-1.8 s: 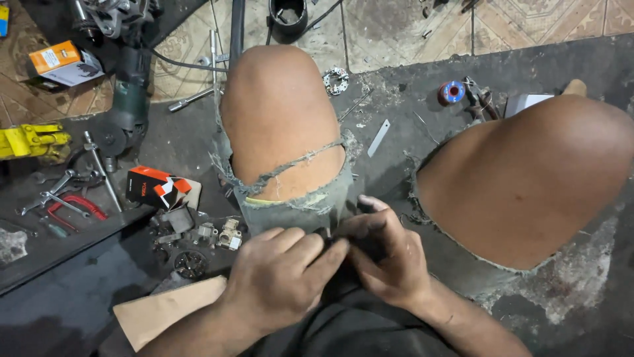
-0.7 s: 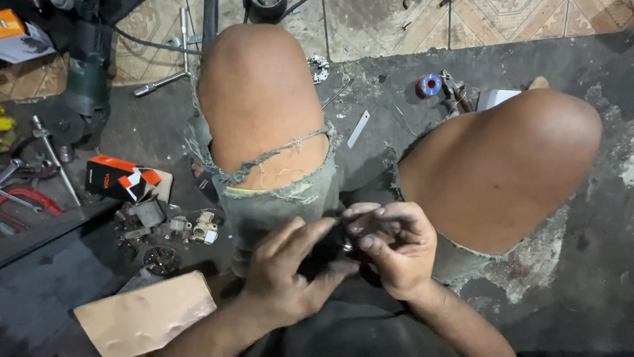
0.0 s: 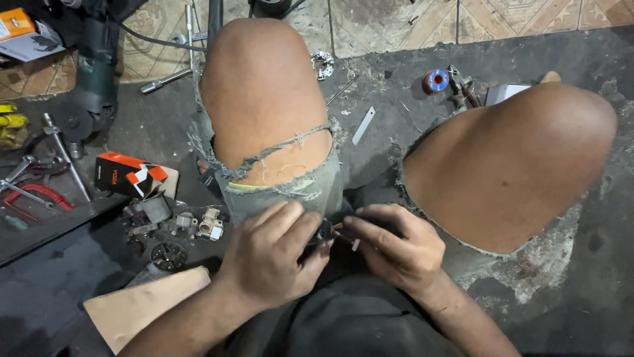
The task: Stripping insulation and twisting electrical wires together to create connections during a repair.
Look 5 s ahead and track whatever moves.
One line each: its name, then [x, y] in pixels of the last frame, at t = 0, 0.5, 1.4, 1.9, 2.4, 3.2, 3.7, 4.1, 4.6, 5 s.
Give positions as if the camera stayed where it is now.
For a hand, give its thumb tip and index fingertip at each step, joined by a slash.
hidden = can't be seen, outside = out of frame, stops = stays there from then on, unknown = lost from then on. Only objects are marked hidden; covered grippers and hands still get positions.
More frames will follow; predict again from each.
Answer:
black cable with carbon brushes and copper leads: [332, 233] [340, 235] [338, 225] [338, 222] [341, 221] [354, 193] [351, 192] [355, 184] [345, 188] [344, 190]
thin bare wire: hidden hidden hidden hidden hidden hidden hidden hidden [351, 172] [333, 166]
left hand: [325, 240]/[314, 228] [333, 237]/[324, 229] [329, 229]/[333, 211] [328, 227]/[331, 209] [334, 223]/[337, 206] [338, 259]/[333, 244] [333, 214]/[325, 172] [331, 190]/[358, 167] [315, 194]/[344, 169] [312, 196]/[340, 168]
right hand: [361, 235]/[350, 221] [359, 236]/[363, 224] [357, 231]/[360, 211] [352, 224]/[355, 210] [353, 219]/[352, 207] [372, 196]/[373, 180] [380, 195]/[379, 177] [374, 192]/[379, 170] [363, 195]/[366, 180] [359, 200]/[359, 178]

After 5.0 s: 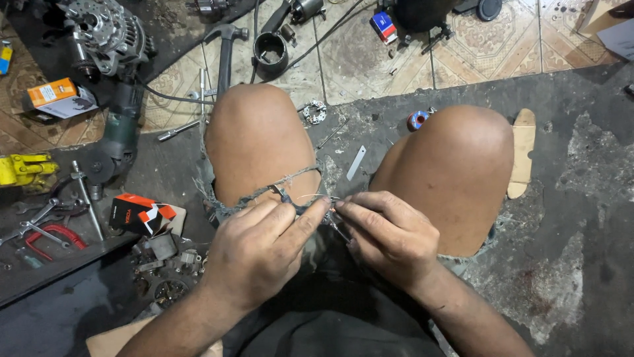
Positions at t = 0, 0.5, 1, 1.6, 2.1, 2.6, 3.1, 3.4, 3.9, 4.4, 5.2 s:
black cable with carbon brushes and copper leads: [329, 216] [348, 210] [329, 262] [326, 262] [326, 256] [328, 261] [324, 258] [325, 245] [320, 212] [331, 214] [326, 219]
thin bare wire: [319, 195] [324, 196] [328, 196] [333, 189] [335, 192] [334, 195] [334, 199] [333, 190] [328, 230] hidden hidden
left hand: [301, 222]/[324, 196] [256, 249]/[261, 235] [314, 255]/[318, 243] [312, 252]/[326, 248] [317, 247]/[325, 245] [323, 260]/[323, 248] [319, 254]/[319, 246] [321, 246]/[324, 236] [320, 250]/[324, 238] [325, 229]/[330, 210] [317, 255]/[290, 236]
right hand: [343, 225]/[341, 205] [370, 221]/[362, 204] [345, 263]/[337, 251] [348, 264]/[336, 246] [343, 256]/[337, 241] [348, 258]/[342, 238] [344, 247]/[335, 239] [346, 239]/[338, 230] [343, 220]/[336, 203] [340, 229]/[335, 209] [355, 225]/[352, 214]

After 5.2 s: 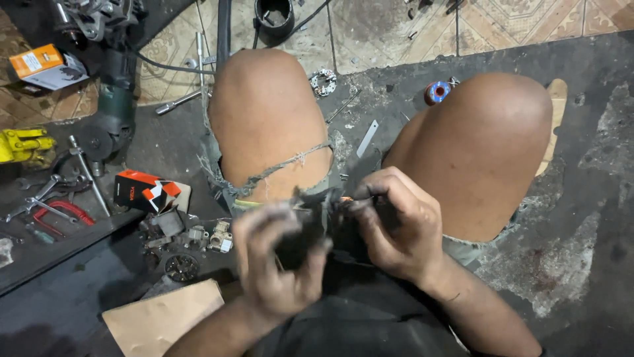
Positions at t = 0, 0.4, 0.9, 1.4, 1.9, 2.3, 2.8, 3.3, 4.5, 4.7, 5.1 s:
black cable with carbon brushes and copper leads: [332, 202] [334, 202] [326, 203] [342, 276] [348, 266] [351, 248] [347, 204] hidden [352, 249] [365, 220] [366, 213]
thin bare wire: hidden [350, 229] [354, 233] [361, 239] [356, 218] [358, 223] [359, 228] hidden hidden hidden [356, 234]
left hand: [322, 240]/[294, 221] [347, 240]/[348, 226] [342, 248]/[341, 230] [347, 211]/[341, 209] [343, 191]/[351, 183] [337, 202]/[340, 197] [344, 261]/[352, 256] [360, 267]/[359, 263] [333, 179]/[344, 151] [335, 225]/[361, 185] [347, 246]/[354, 231]
right hand: [364, 209]/[361, 197] [362, 209]/[360, 198] [348, 213]/[343, 198] [380, 276]/[366, 264] [360, 264]/[364, 259] [368, 251]/[373, 246] [370, 214]/[376, 210] [359, 263]/[358, 271] [380, 239]/[385, 244] [381, 226]/[398, 228] [390, 225]/[418, 225]

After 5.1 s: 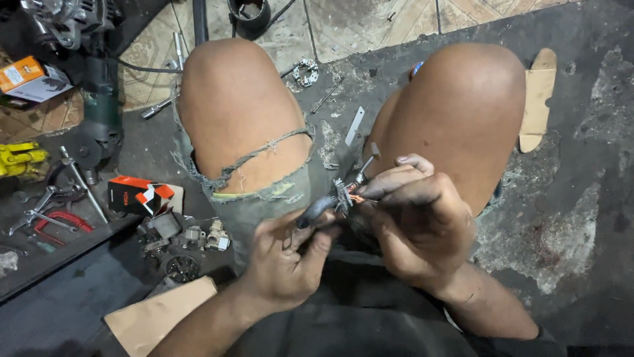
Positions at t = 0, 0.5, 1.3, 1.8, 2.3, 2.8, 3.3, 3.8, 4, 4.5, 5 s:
black cable with carbon brushes and copper leads: [342, 198] [324, 193] [309, 230] [305, 232] [306, 229] [321, 243] [340, 205] [322, 225] [319, 236] [372, 199] [359, 189]
thin bare wire: [335, 220] [338, 222] hidden hidden [316, 206] [347, 201] [349, 179] [352, 190] [361, 194] hidden hidden
left hand: [328, 234]/[335, 219] [323, 247]/[327, 233] [303, 205]/[311, 183] [296, 193]/[296, 184] [300, 192]/[300, 177] [334, 177]/[338, 171] [323, 180]/[340, 165] [343, 156]/[349, 151] [362, 170]/[366, 164] [341, 192]/[351, 193] [353, 245]/[369, 219]
right hand: [369, 209]/[393, 206] [351, 205]/[377, 213] [339, 232]/[343, 240] [340, 238]/[339, 243] [329, 236]/[323, 226] [359, 239]/[345, 240] [367, 216]/[378, 199] [356, 225]/[348, 226] [354, 239]/[348, 241] [398, 215]/[455, 220] [387, 212]/[431, 202]

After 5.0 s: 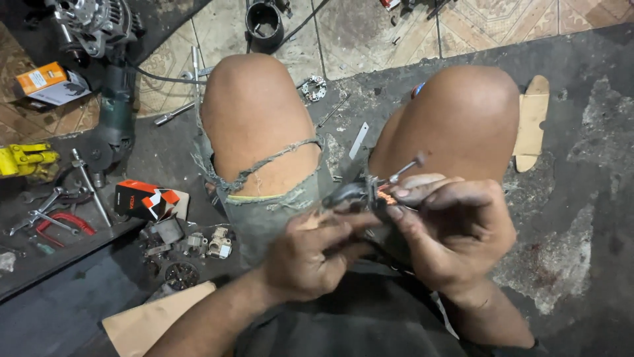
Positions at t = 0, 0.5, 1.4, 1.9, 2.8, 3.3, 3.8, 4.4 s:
black cable with carbon brushes and copper leads: [371, 193] [346, 203] [342, 185] [359, 176] [362, 193] [363, 203] [354, 227] [365, 185]
left hand: [363, 249]/[380, 223] [340, 220]/[349, 209] [334, 212]/[342, 204] [356, 223]/[364, 217] [374, 219]/[381, 195] [363, 188]/[369, 181] [351, 180]/[370, 189] [368, 217]/[372, 211]
right hand: [398, 215]/[440, 206] [376, 218]/[394, 203] [371, 201]/[367, 196] [387, 189]/[420, 170] [363, 211]/[375, 212] [380, 214]/[381, 200] [386, 228]/[381, 219] [389, 195]/[402, 180]

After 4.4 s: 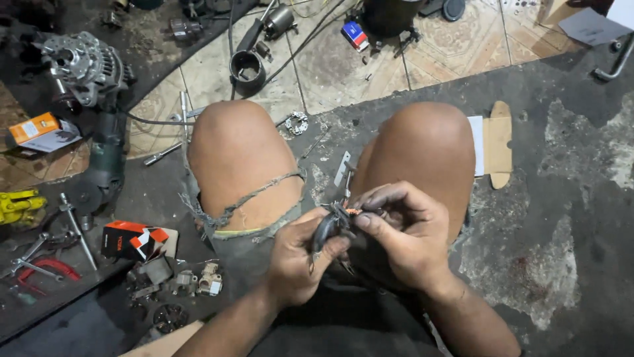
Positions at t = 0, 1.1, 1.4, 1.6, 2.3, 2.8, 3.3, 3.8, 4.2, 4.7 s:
black cable with carbon brushes and copper leads: [340, 215] [342, 235] [339, 220] [342, 218] [336, 220] [350, 225] [340, 218] [340, 225] [326, 229] [329, 227]
thin bare wire: hidden hidden hidden [331, 250] hidden hidden hidden [335, 234] [329, 224] [319, 223]
left hand: [345, 245]/[349, 239] [344, 249]/[344, 227] [339, 256]/[320, 244] [343, 261]/[348, 263] [348, 250]/[350, 231] [340, 229]/[337, 214] [326, 226]/[322, 217] [319, 236]/[321, 225] [312, 228]/[309, 220] [316, 236]/[317, 226]
right hand: [362, 223]/[371, 209] [366, 249]/[376, 221] [364, 229]/[376, 197] [367, 225]/[370, 211] [362, 237]/[360, 225] [352, 247]/[365, 209] [347, 241]/[359, 212] [351, 244]/[372, 228] [338, 247]/[345, 206] [341, 230]/[338, 226]

